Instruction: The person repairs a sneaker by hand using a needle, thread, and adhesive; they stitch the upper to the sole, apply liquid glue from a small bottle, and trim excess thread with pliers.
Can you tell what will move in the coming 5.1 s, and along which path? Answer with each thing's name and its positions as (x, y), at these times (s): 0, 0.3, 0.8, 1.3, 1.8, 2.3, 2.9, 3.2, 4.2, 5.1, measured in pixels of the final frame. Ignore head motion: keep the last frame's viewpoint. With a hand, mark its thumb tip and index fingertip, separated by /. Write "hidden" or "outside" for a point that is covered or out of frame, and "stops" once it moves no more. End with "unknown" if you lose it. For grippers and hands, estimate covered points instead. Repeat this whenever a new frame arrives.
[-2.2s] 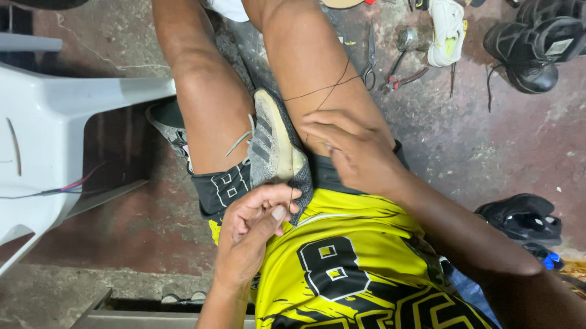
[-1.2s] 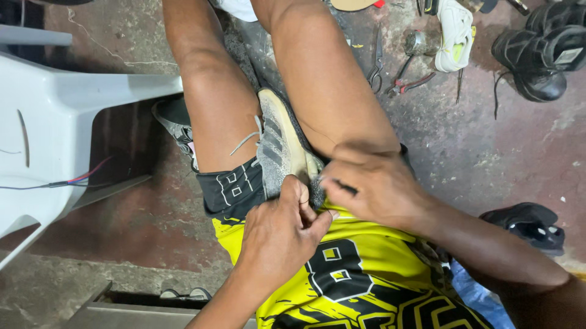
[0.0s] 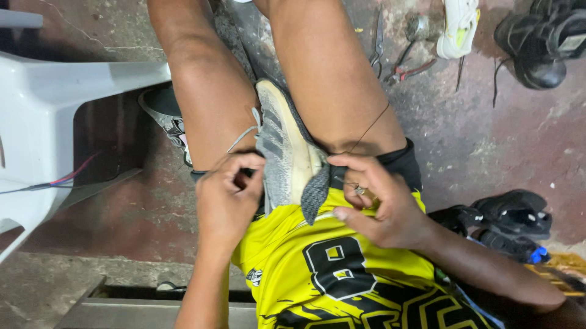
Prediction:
gray knit sneaker: (287, 151) (305, 147) (313, 151) (307, 149) (314, 150) (310, 147) (305, 150) (302, 154) (303, 149) (291, 147)
stitching awl: (358, 189) (394, 184) (386, 194) (384, 197) (392, 192) (394, 185) (386, 194) (412, 209) (437, 170) hidden
black thread: (368, 130) (384, 119) (382, 124) (375, 121) (388, 123) (386, 122) (380, 123) (377, 124) (396, 132) (384, 136)
left hand: (258, 167)/(259, 154) (320, 196)/(306, 178) (310, 194)/(294, 202) (219, 183)/(200, 207) (284, 173)/(278, 171) (317, 202)/(326, 182) (315, 193)/(309, 193) (307, 196)/(313, 193) (311, 198)/(317, 188) (308, 204)/(285, 209)
right hand: (338, 210)/(334, 158) (351, 216)/(368, 158) (354, 221)/(368, 176) (354, 216)/(367, 176) (361, 212)/(378, 169) (368, 203)/(382, 160) (356, 223)/(372, 161) (383, 236)/(398, 156) (429, 175)/(416, 181) (351, 184)/(360, 195)

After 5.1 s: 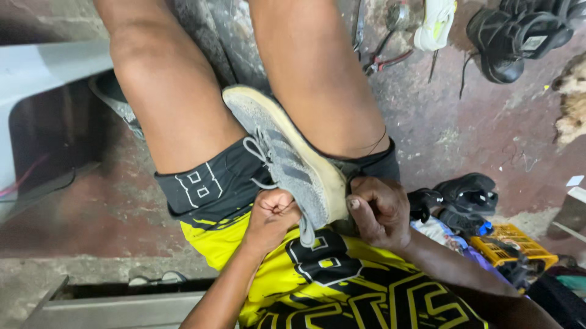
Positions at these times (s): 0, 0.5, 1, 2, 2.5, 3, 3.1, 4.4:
gray knit sneaker: (288, 157) (297, 166) (310, 158) (316, 235) (287, 179) (257, 149) (253, 147) (256, 114)
left hand: (300, 209)/(277, 215) (332, 225)/(319, 218) (347, 278)/(347, 267) outside/(335, 322) (345, 316)/(304, 257) (286, 244)/(269, 205) (283, 241)/(270, 203) (302, 213)/(290, 199)
right hand: (353, 199)/(360, 208) (387, 182)/(379, 184) (357, 230)/(338, 171) (351, 284)/(322, 202) (332, 230)/(309, 179) (312, 224)/(288, 156) (309, 223)/(286, 155) (345, 148)/(319, 140)

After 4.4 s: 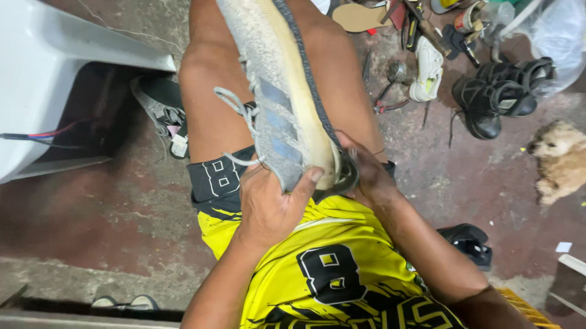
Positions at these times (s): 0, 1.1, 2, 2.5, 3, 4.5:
gray knit sneaker: (282, 101) (271, 89) (291, 100) (300, 109) (294, 122) (264, 100)
stitching awl: hidden hidden (366, 139) (365, 147) (353, 154) (412, 98)
left hand: (317, 169)/(307, 159) (305, 138)/(300, 136) (327, 156)/(321, 151) (327, 164)/(322, 159) (320, 173)/(319, 175) (288, 157)/(269, 125)
right hand: (348, 145)/(325, 141) (369, 171)/(355, 155) (357, 153)/(352, 144) (362, 164)/(355, 154) (344, 179)/(347, 160) (411, 81)/(405, 79)

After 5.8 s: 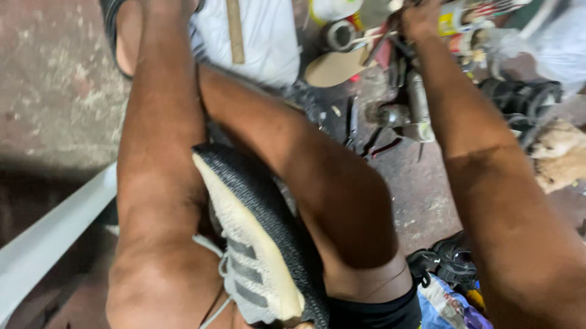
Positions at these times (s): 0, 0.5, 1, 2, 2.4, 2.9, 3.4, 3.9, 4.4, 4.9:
gray knit sneaker: (261, 242) (264, 228) (261, 218) (293, 246) (284, 246) (292, 255) (293, 265) (297, 267) (297, 289) (292, 278)
small white glue bottle: hidden hidden hidden (432, 280) (420, 309) (424, 315) (426, 325) outside (395, 296) (360, 288)
left hand: (308, 300)/(292, 256) (317, 303)/(295, 253) (313, 309)/(295, 269) (347, 326)/(313, 299) (332, 309)/(315, 299) (331, 313)/(318, 295) (334, 318)/(324, 298) (336, 319)/(325, 298) outside/(321, 319) outside/(322, 328)

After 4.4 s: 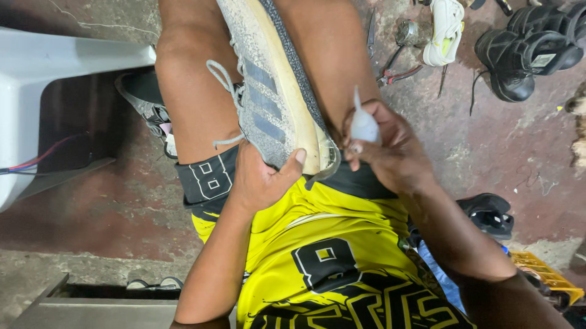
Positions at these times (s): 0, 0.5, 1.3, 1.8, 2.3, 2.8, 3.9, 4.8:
gray knit sneaker: (277, 91) (277, 105) (261, 98) (259, 100) (243, 93) (205, 80) (197, 72) (239, 88)
small white glue bottle: (363, 127) (337, 136) (321, 133) (322, 129) (341, 129) (354, 141) (348, 157) (348, 120)
left hand: (300, 154)/(296, 135) (295, 164)/(297, 149) (301, 172)/(292, 150) (295, 163)/(288, 140) (297, 166)/(284, 148) (278, 146)/(264, 133) (288, 135)/(273, 123) (303, 162)/(287, 140)
right hand: (353, 145)/(354, 126) (323, 160)/(328, 134) (300, 160)/(309, 135) (304, 153)/(313, 138) (347, 134)/(328, 120) (340, 152)/(349, 119) (329, 162)/(341, 137) (331, 137)/(336, 116)

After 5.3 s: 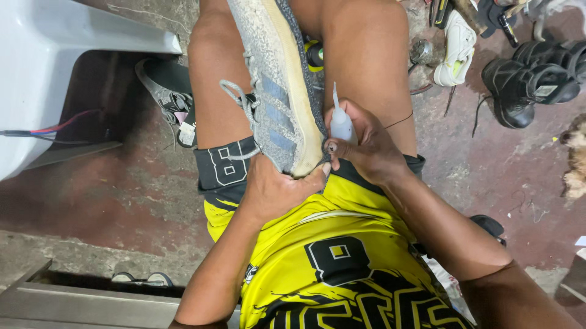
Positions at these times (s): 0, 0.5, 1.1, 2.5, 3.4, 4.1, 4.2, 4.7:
gray knit sneaker: (279, 90) (277, 97) (278, 96) (271, 81) (287, 91) (288, 100) stops
small white glue bottle: (341, 125) (335, 131) (332, 130) (376, 175) (347, 130) (339, 129) stops
left hand: (325, 167)/(325, 155) (323, 168)/(318, 153) (322, 161)/(321, 155) (323, 147)/(308, 140) (329, 166)/(319, 146) (325, 170)/(322, 160) (325, 171)/(320, 160) (327, 172)/(315, 151)
right hand: (324, 146)/(330, 128) (319, 145)/(326, 132) (319, 150)/(324, 133) (361, 178)/(373, 153) (333, 144)/(334, 122) (325, 152)/(326, 130) stops

